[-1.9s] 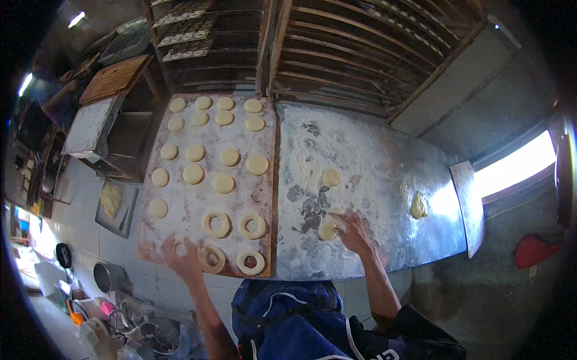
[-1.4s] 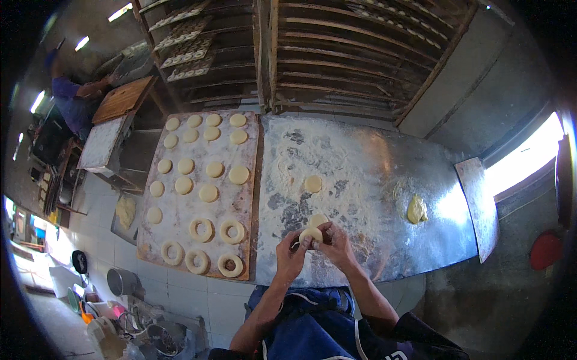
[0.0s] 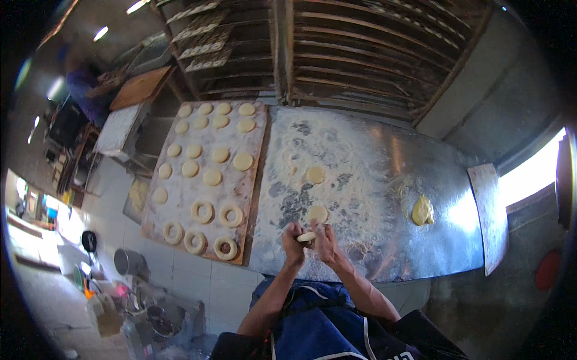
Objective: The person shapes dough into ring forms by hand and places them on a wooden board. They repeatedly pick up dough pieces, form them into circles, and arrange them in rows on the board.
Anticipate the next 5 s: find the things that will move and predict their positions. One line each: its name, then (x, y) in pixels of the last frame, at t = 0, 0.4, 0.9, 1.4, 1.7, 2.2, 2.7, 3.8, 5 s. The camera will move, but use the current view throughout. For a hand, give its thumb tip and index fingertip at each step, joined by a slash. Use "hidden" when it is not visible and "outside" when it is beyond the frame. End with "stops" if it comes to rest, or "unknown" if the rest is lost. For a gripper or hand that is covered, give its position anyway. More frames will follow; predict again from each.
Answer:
pale dough piece: (307, 237) (278, 241) (228, 241) (196, 237) (178, 230) (179, 209) stops
pale dough piece: (160, 195) (160, 195) (160, 195) (160, 195) (160, 195) (160, 195) (164, 198) (338, 220) (350, 229)
left hand: (288, 222)/(297, 230) (267, 224)/(271, 233) (220, 226)/(230, 235) (194, 223)/(202, 232) (173, 220)/(183, 226) (179, 205)/(176, 205) (182, 207)/(175, 202) (284, 211)/(279, 199) (330, 218)/(331, 215)
right hand: (314, 225)/(307, 230) (288, 228)/(289, 242) (237, 231)/(248, 245) (200, 229)/(211, 236) (182, 224)/(189, 226) (191, 203)/(192, 182) (170, 198)/(167, 191) (344, 221)/(351, 216) (359, 215)/(347, 225)

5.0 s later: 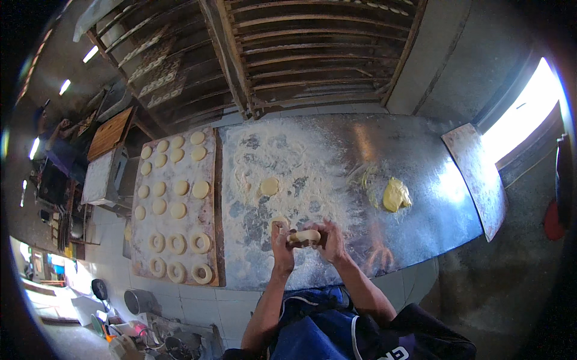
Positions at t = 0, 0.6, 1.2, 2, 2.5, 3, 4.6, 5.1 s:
pale dough piece: (306, 236) (276, 243) (227, 254) (139, 264) (151, 266) (141, 265) stops
pale dough piece: (280, 224) (280, 224) (280, 224) (280, 224) (280, 224) (279, 226) (285, 247) (262, 252)
left hand: (283, 229)/(287, 225) (258, 234)/(266, 238) (216, 245)/(222, 249) (132, 271)/(140, 273) (148, 266)/(144, 268) (142, 253)/(134, 252) (265, 233)/(275, 243) (248, 240)/(258, 246)
right hand: (317, 219)/(307, 231) (284, 226)/(277, 240) (223, 247)/(235, 255) (142, 269)/(143, 260) (232, 251)/(228, 238) (283, 228)/(291, 221) (291, 231)/(291, 248) (265, 242)/(271, 246)

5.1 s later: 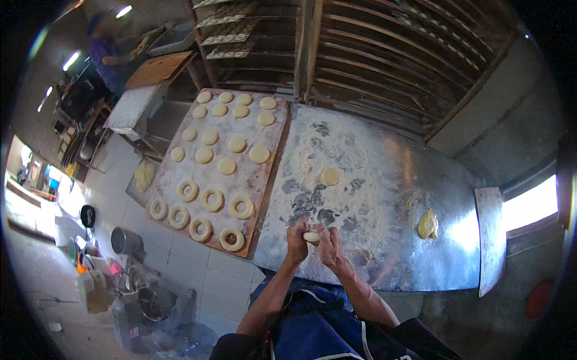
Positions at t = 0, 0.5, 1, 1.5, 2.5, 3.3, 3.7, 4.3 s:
pale dough piece: (312, 237) (273, 227) (210, 215) (179, 203) (167, 184) stops
pale dough piece: (226, 166) (226, 166) (226, 166) (226, 166) (228, 170) (358, 206) (363, 211) (362, 222)
pale dough piece: (178, 154) (178, 154) (178, 154) (178, 154) (178, 154) (325, 191) (336, 194) (336, 194)
left hand: (298, 221)/(304, 229) (268, 214)/(269, 223) (203, 207)/(209, 216) (180, 197)/(185, 205) (170, 169)/(166, 164) (327, 190)/(322, 177) (360, 216)/(356, 213) (355, 229)/(356, 210)
right hand: (320, 227)/(317, 233) (271, 220)/(274, 226) (217, 210)/(226, 218) (181, 197)/(191, 205) (233, 172)/(240, 163) (362, 208)/(369, 202) (362, 220)/(370, 215) (366, 218)/(360, 212)

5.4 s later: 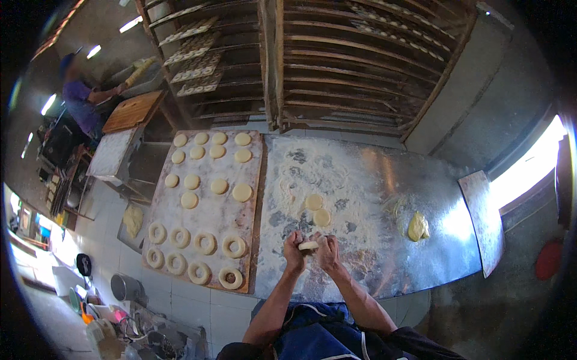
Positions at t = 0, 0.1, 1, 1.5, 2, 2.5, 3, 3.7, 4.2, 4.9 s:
pale dough piece: (308, 246) (304, 245) (237, 210) (238, 217) stops
pale dough piece: (242, 192) (242, 192) (242, 192) (241, 193) (296, 216) (344, 234) (355, 240) (358, 242) (342, 250) (279, 238)
pale dough piece: (218, 185) (218, 185) (218, 185) (218, 185) (225, 189) (314, 224) stops
left hand: (289, 232)/(298, 240) (299, 235)/(298, 242) (233, 208)/(228, 210) (233, 209)/(230, 207) (226, 190)/(222, 184) (333, 235)/(327, 226) (351, 241)/(345, 237) (355, 242)/(350, 238) (328, 237)/(328, 246) (269, 226)/(275, 234)
right hand: (314, 239)/(311, 242) (307, 241)/(307, 242) (244, 215)/(252, 206) (248, 202)/(244, 187) (296, 219)/(302, 211) (347, 237)/(355, 235) (352, 247)/(359, 233) (359, 233)/(349, 249) (347, 241)/(342, 248) (283, 235)/(283, 233)

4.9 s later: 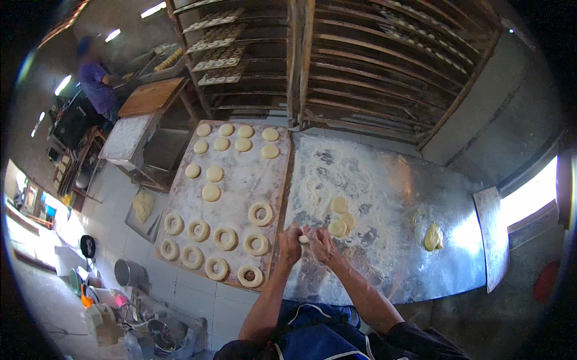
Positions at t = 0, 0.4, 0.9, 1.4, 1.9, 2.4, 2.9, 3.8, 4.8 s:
pale dough piece: (304, 238) (270, 190) stops
pale dough piece: (215, 174) (215, 174) (215, 174) (211, 173) (351, 233) (357, 243) (366, 260) (355, 259) (235, 212)
pale dough piece: (211, 192) (211, 192) (211, 192) (205, 194) (317, 241) (326, 244) (335, 246) stops
left hand: (294, 225)/(299, 234) (254, 181)/(259, 192) (262, 184)/(259, 181) (219, 195)/(208, 194) (316, 243)/(310, 227) (353, 247)/(350, 244) (358, 256)/(355, 247) (346, 245)/(347, 254) (217, 207)/(222, 216)
right hand: (306, 236)/(306, 234) (274, 194)/(280, 189) (276, 185)/(284, 172) (217, 172)/(219, 170) (345, 237)/(349, 229) (358, 250)/(363, 247) (365, 270)/(366, 253) (361, 254)/(355, 255) (238, 219)/(241, 207)

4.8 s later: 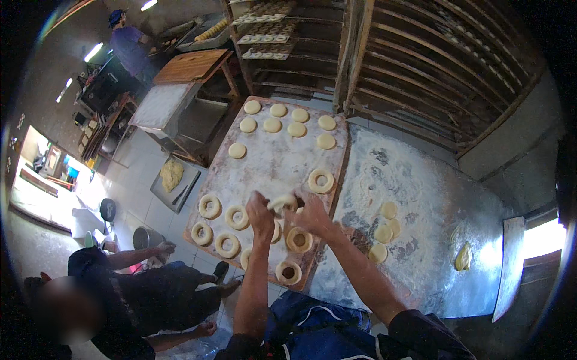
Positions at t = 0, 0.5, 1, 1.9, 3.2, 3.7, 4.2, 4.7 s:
pale dough piece: (378, 254) (378, 254) (375, 253) (400, 273) (301, 237) (288, 165) (293, 173) (293, 172)
left hand: (263, 195)/(266, 205) (275, 196)/(271, 190) (373, 252)/(370, 248) (383, 264)/(385, 259) (288, 226)/(293, 231) (269, 159)/(272, 168) (286, 166)/(277, 159) (375, 242)/(372, 235)
right hand: (287, 213)/(290, 199) (384, 255)/(393, 247) (375, 260)/(382, 254) (415, 259)/(396, 267) (304, 232)/(305, 230) (291, 174)/(299, 163) (384, 239)/(395, 234) (376, 245)/(383, 238)

